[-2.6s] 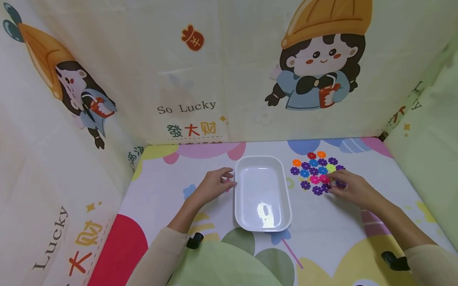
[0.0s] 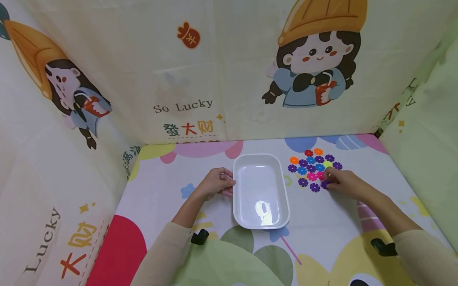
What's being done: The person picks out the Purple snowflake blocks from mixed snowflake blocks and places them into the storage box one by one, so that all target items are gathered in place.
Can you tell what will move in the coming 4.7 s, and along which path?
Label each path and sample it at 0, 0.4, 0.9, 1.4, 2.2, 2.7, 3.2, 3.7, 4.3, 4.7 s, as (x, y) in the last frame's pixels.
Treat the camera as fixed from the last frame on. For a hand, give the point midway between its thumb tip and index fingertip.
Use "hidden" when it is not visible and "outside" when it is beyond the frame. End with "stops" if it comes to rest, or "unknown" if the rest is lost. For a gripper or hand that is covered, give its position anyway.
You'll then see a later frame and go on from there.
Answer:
purple snowflake block: (324, 184) (322, 180) (302, 169) (276, 168) (255, 172) (250, 184) (249, 204) (247, 214) (247, 216) (247, 217)
right hand: (328, 185) (325, 180) (304, 171) (276, 168) (254, 172) (249, 184) (248, 204) (246, 214) (245, 217) (245, 218)

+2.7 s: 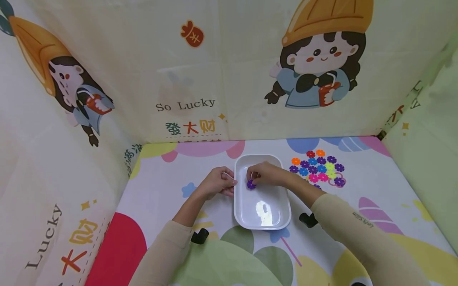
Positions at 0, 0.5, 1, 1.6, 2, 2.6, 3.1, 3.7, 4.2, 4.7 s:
purple snowflake block: (251, 184) (250, 205) (248, 214) (248, 216) stops
right hand: (250, 184) (249, 204) (247, 214) (245, 218) (246, 218) (247, 216) (261, 202) (295, 189) (313, 190) (316, 190)

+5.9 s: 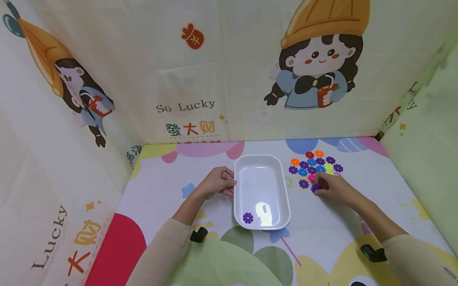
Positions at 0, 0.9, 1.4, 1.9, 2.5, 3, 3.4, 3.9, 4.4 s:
purple snowflake block: (316, 188) (305, 183) (291, 185) (274, 188) (258, 193) (251, 198) (249, 200) (248, 203) (247, 204)
right hand: (316, 190) (307, 185) (291, 186) (273, 190) (256, 195) (250, 200) (248, 201) (246, 203) (245, 204)

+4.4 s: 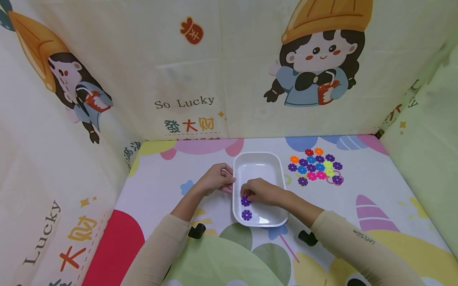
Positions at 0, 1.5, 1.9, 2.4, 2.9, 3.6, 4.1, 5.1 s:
purple snowflake block: (303, 181) (303, 181) (303, 181) (303, 181) (303, 181) (302, 180) (302, 181) (276, 176)
right hand: (244, 201) (248, 199) (256, 192) (283, 177) (302, 177) (302, 182) (303, 182) (277, 177)

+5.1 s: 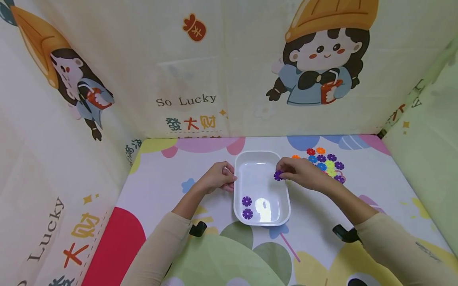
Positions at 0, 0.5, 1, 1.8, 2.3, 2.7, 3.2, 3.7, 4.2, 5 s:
purple snowflake block: (278, 176) (258, 181) (251, 183) (247, 188) stops
right hand: (279, 176) (257, 182) (249, 185) (247, 187) (246, 189) (246, 189) (246, 188) (248, 188) (256, 180) (291, 164)

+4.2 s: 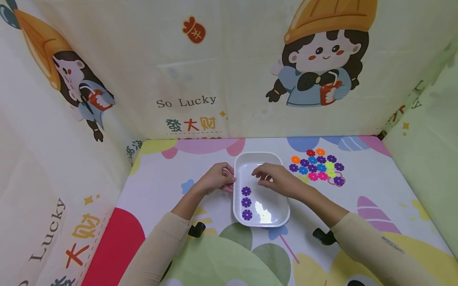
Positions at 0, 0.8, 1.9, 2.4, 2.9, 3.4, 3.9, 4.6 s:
purple snowflake block: (293, 168) (293, 168) (294, 167) (294, 167) (293, 167) (295, 162) (283, 163) (261, 170)
right hand: (255, 181) (291, 165) (294, 168) (293, 168) (293, 168) (295, 162) (283, 162) (260, 170)

